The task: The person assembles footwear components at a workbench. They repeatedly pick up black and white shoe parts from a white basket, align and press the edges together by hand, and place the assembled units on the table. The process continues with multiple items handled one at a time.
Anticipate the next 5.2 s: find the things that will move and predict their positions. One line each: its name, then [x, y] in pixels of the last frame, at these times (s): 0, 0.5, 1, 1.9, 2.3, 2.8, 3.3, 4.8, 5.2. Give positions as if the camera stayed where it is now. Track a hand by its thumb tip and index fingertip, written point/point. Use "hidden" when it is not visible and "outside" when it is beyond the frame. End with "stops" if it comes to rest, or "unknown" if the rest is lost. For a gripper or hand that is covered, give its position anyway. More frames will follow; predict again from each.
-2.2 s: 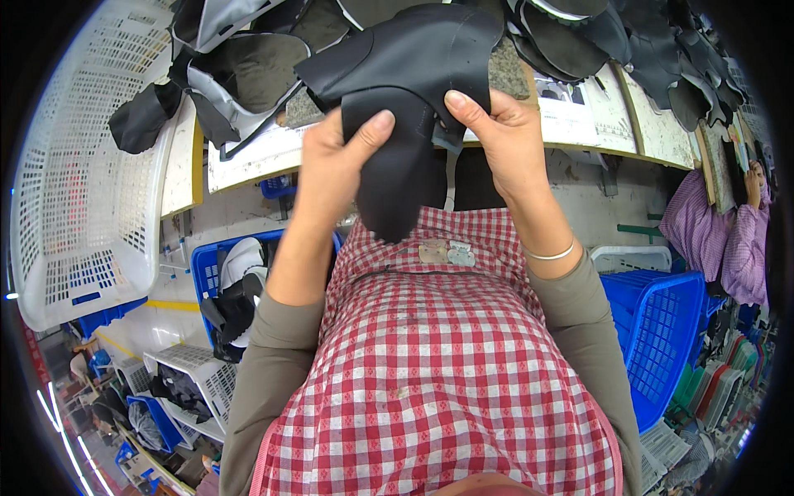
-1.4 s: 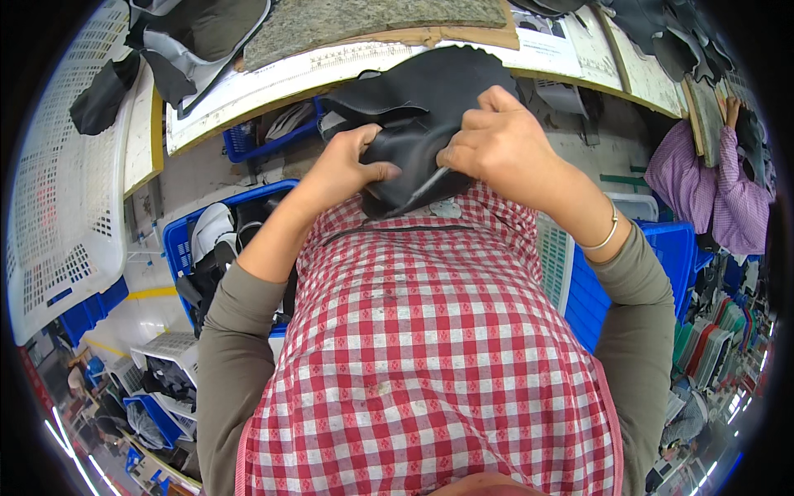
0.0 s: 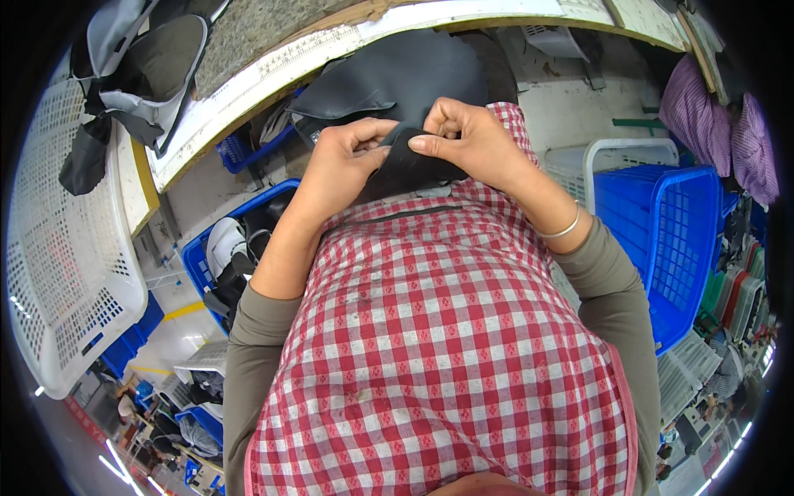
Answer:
black leather shoe upper: [397, 105] [398, 102] [390, 111] [400, 157] [395, 156] [392, 149] [394, 149] [300, 210] [374, 137]
left hand: [389, 151]/[402, 131] [389, 155]/[404, 137] [393, 142]/[395, 135] [356, 101]/[383, 98] [347, 110]/[376, 104] [348, 80]/[355, 96] [361, 144]/[342, 106] [227, 70]/[241, 94] [336, 105]/[343, 95]
right hand: [411, 144]/[433, 138] [412, 144]/[432, 142] [417, 135]/[412, 93] [433, 149]/[449, 142] [403, 153]/[411, 144] [412, 142]/[417, 136] [382, 140]/[388, 118] [372, 81]/[349, 43] [438, 112]/[432, 95]

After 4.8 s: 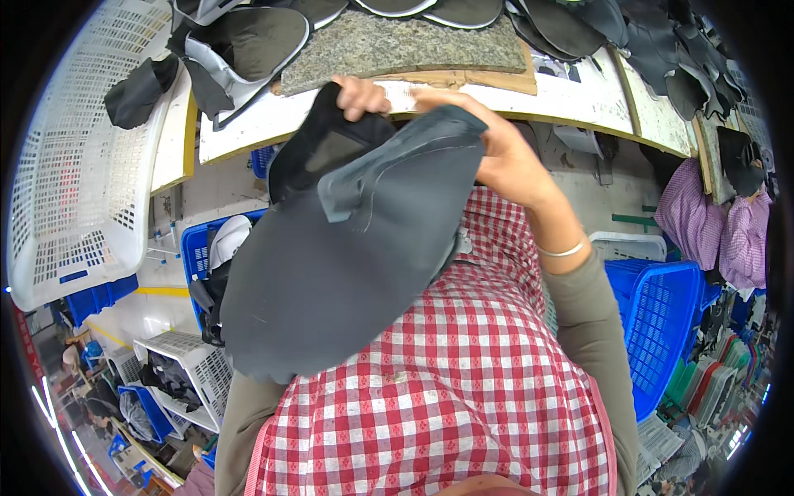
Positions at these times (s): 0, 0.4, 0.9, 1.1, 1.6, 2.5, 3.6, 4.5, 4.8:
black leather shoe upper: [354, 229] [432, 189] [420, 177] [419, 161] [408, 204] [449, 152] [451, 160] [408, 189] [454, 196]
left hand: [324, 82]/[327, 108] [409, 152]/[413, 145] [318, 150]/[324, 151] [411, 220]/[425, 187] [363, 256]/[376, 229] [435, 202]/[445, 189] [452, 165]/[456, 164] [411, 194]/[407, 189] [432, 172]/[428, 159]
right hand: [456, 147]/[446, 109] [491, 185]/[488, 170] [482, 209]/[477, 166] [476, 202]/[466, 160] [494, 263]/[484, 236] [483, 205]/[472, 189] [425, 213]/[427, 211] [436, 199]/[441, 184] [455, 179]/[467, 168]

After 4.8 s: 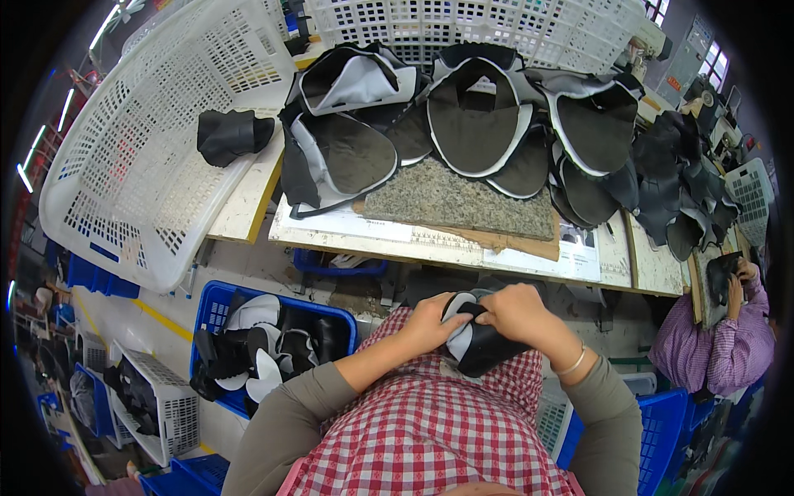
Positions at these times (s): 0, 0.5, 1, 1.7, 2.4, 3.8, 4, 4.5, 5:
black leather shoe upper: [478, 335] [478, 328] [461, 348] [470, 344] [466, 345] [472, 344] [473, 345] [480, 339] [481, 343]
left hand: [466, 313]/[464, 302] [455, 361]/[469, 353] [461, 333]/[468, 329] [461, 332]/[472, 325] [462, 329]/[470, 323] [463, 334]/[462, 329] [462, 340]/[465, 332] [473, 341]/[472, 333] [477, 348]/[489, 322]
right hand: [481, 321]/[492, 314] [487, 331]/[484, 327] [477, 355]/[476, 342] [488, 341]/[491, 329] [482, 336]/[492, 320] [493, 328]/[508, 299] [497, 345]/[500, 318] [495, 345]/[508, 322] [512, 334]/[520, 325]

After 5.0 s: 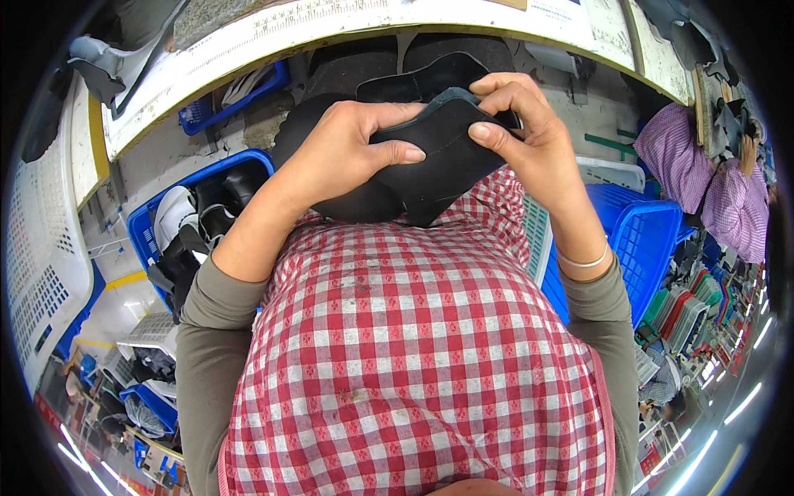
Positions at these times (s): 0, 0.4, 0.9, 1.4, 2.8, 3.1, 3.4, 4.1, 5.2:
black leather shoe upper: [422, 149] [427, 143] [425, 149] [419, 145] [379, 23] hidden [165, 60] [27, 214] [27, 214]
black shoe upper with white lining: [122, 52] [122, 52] [122, 52] [122, 52] [122, 52] [122, 52] [122, 52] [129, 15] outside
left hand: [418, 157]/[428, 111] [420, 157]/[430, 116] [433, 138]/[433, 121] [428, 134]/[428, 122] [382, 77]/[366, 66] unknown
right hand: [473, 128]/[483, 112] [466, 119]/[477, 113] [464, 123]/[480, 123] [454, 139]/[448, 114] [476, 84]/[484, 60] [319, 12]/outside [344, 109]/[317, 104] [377, 171]/[355, 170] outside

